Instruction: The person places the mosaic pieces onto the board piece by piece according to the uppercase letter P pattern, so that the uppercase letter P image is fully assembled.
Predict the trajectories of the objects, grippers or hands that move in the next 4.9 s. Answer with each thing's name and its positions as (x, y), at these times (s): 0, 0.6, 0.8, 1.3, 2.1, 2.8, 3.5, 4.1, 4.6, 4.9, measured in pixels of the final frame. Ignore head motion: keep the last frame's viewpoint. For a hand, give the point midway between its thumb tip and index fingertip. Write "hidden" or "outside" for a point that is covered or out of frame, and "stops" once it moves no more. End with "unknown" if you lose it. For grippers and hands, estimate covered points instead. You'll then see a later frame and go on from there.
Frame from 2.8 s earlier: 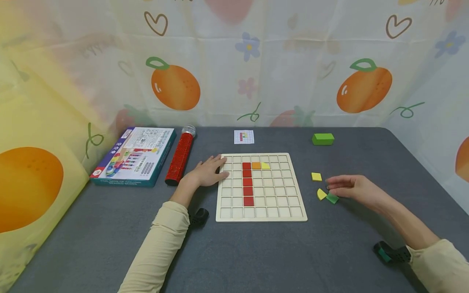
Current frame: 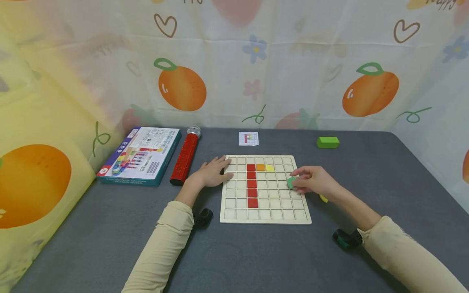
green square tile: (292, 183) (278, 181) (275, 180) (268, 181) (263, 183) stops
right hand: (287, 179) (274, 178) (271, 178) (265, 179) (259, 181) (260, 178) (275, 168) (300, 170) (310, 173) (312, 181)

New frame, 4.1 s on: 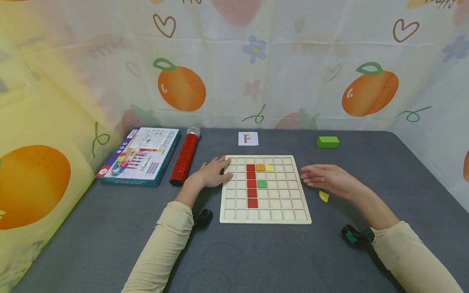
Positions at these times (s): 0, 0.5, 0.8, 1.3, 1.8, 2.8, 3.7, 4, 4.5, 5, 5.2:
yellow quarter-circle tile: (324, 196) (324, 196) (324, 196) (323, 195) (323, 194) (319, 177) (302, 183) (293, 184) (283, 181) (275, 182) (274, 183)
right hand: (299, 169) (310, 173) (312, 181) (313, 191) (313, 191) (310, 181) (296, 182) (289, 182) (278, 179) (271, 180) (270, 180)

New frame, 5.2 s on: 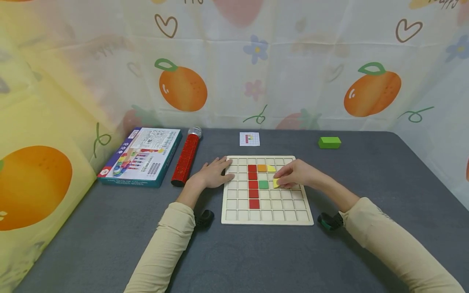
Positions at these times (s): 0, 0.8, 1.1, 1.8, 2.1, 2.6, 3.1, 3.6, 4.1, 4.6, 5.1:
yellow square tile: (323, 181) (323, 181) (323, 181) (323, 181) (323, 181) (323, 181) (323, 181) (323, 181) (323, 180) (326, 179) (326, 172)
right hand: (271, 180) (269, 179) (269, 180) (272, 175) (282, 162) (303, 152) (310, 161) (313, 169) (314, 176) (315, 177) (319, 170)

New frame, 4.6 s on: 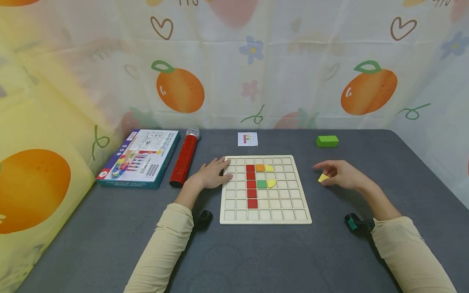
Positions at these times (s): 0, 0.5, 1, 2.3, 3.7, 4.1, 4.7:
yellow square tile: (323, 177) (324, 170) (316, 168) (288, 172) (272, 174) stops
right hand: (313, 176) (317, 169) (310, 166) (284, 170) (269, 172) stops

